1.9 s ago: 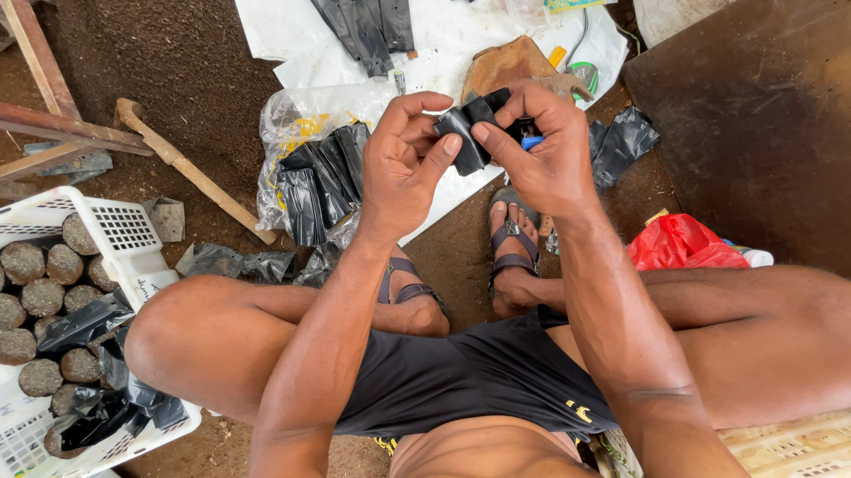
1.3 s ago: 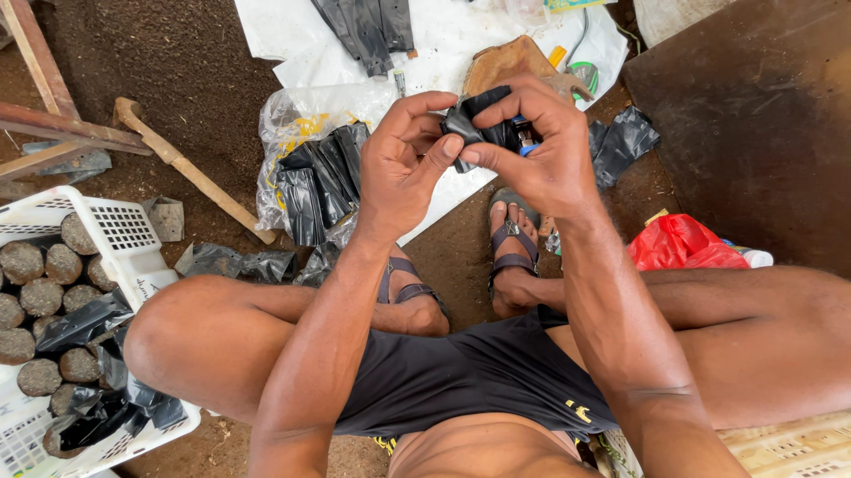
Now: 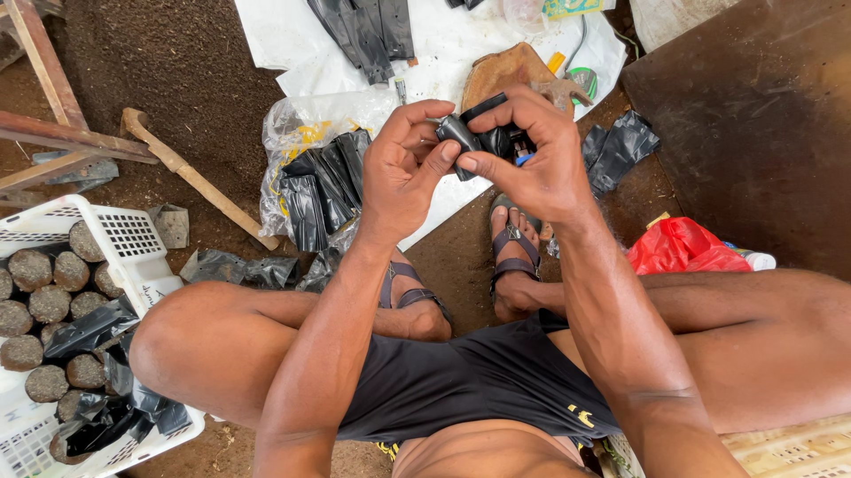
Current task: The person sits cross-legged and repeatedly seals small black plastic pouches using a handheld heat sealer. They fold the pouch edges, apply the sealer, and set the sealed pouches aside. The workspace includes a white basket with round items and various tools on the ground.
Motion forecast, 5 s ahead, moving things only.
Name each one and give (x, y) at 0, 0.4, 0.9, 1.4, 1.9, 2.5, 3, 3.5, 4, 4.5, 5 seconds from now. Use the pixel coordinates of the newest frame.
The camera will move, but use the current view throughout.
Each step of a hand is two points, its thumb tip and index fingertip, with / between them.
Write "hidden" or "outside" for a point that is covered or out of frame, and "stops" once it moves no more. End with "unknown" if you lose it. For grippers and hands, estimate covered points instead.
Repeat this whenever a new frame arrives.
blue and metal handheld sealer: (524, 157) (527, 154) (530, 143) (533, 140) (535, 150) (529, 147) hidden hidden hidden (530, 155) (516, 164)
right hand: (469, 156)/(482, 133) (473, 153)/(488, 137) (477, 136)/(502, 138) (495, 123)/(491, 106) (479, 136)/(491, 134) (483, 131)/(504, 135) (491, 128)/(479, 123) (483, 134)/(487, 135) (468, 141)/(501, 139) (485, 135)/(479, 132) (467, 160)/(485, 137)

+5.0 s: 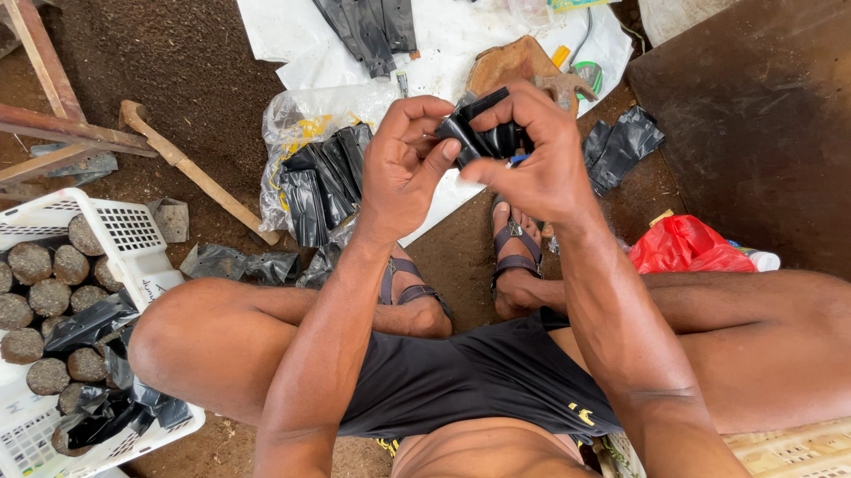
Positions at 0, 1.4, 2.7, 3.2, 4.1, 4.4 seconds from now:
left hand: (459, 144)/(448, 110) (461, 149)/(452, 107) (455, 150)/(465, 121) (453, 151)/(454, 144) (463, 135)/(434, 137) (456, 138)/(430, 128)
right hand: (466, 157)/(485, 132) (480, 134)/(491, 133) (472, 147)/(495, 141) (474, 139)/(507, 138) (480, 135)/(492, 139) (487, 119)/(498, 124)

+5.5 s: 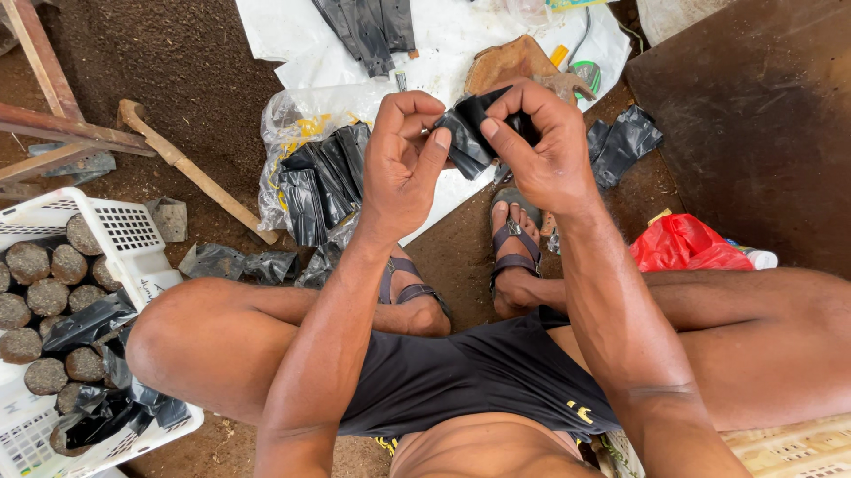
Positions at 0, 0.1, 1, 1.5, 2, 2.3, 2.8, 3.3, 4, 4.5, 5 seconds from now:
stack of black plastic pouches: (476, 129) (476, 129) (473, 131) (475, 135) (474, 127) (473, 129) (476, 128) (479, 129) (483, 124) (540, 91) (554, 89)
single black plastic pouch: hidden hidden hidden hidden hidden hidden hidden hidden hidden (437, 136) (443, 176)
left hand: (444, 133)/(440, 108) (443, 130)/(438, 107) (441, 134)/(437, 92) (448, 143)/(426, 91) (452, 141)/(435, 94) (451, 143)/(432, 99) (452, 142)/(444, 107) (454, 142)/(447, 103) (442, 141)/(431, 105) (402, 142)/(401, 105) (428, 171)/(427, 157)
right hand: (486, 125)/(496, 126) (491, 120)/(499, 118) (488, 130)/(478, 128) (455, 175)/(475, 140) (468, 138)/(488, 137) (476, 120)/(501, 124) (467, 151)/(482, 132) (460, 152)/(485, 139) (462, 140)/(499, 93) (555, 84)/(588, 40) (561, 78)/(595, 38)

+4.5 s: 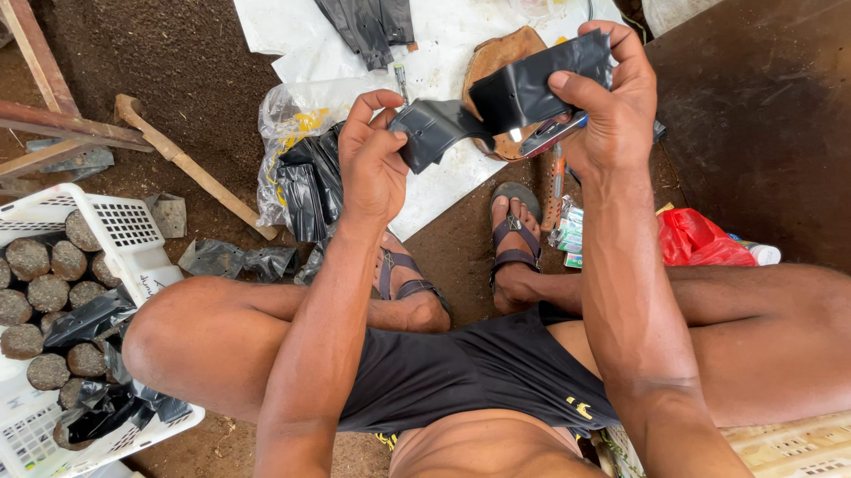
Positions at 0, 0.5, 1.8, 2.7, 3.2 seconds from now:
stack of black plastic pouches: (539, 84) (553, 82) (406, 131) (402, 120) (451, 140)
single black plastic pouch: (433, 130) (440, 170) hidden hidden hidden
blue and metal handheld sealer: (555, 134) (566, 131) (497, 113) (494, 165) (516, 124)
left hand: (398, 136)/(397, 99) (425, 165)/(424, 151) (393, 104)/(418, 92) (425, 122)/(412, 102) (472, 155)/(470, 138)
right hand: (554, 76)/(588, 30) (560, 70)/(595, 29) (449, 144)/(457, 147) (492, 155)/(489, 93) (482, 125)/(504, 76)

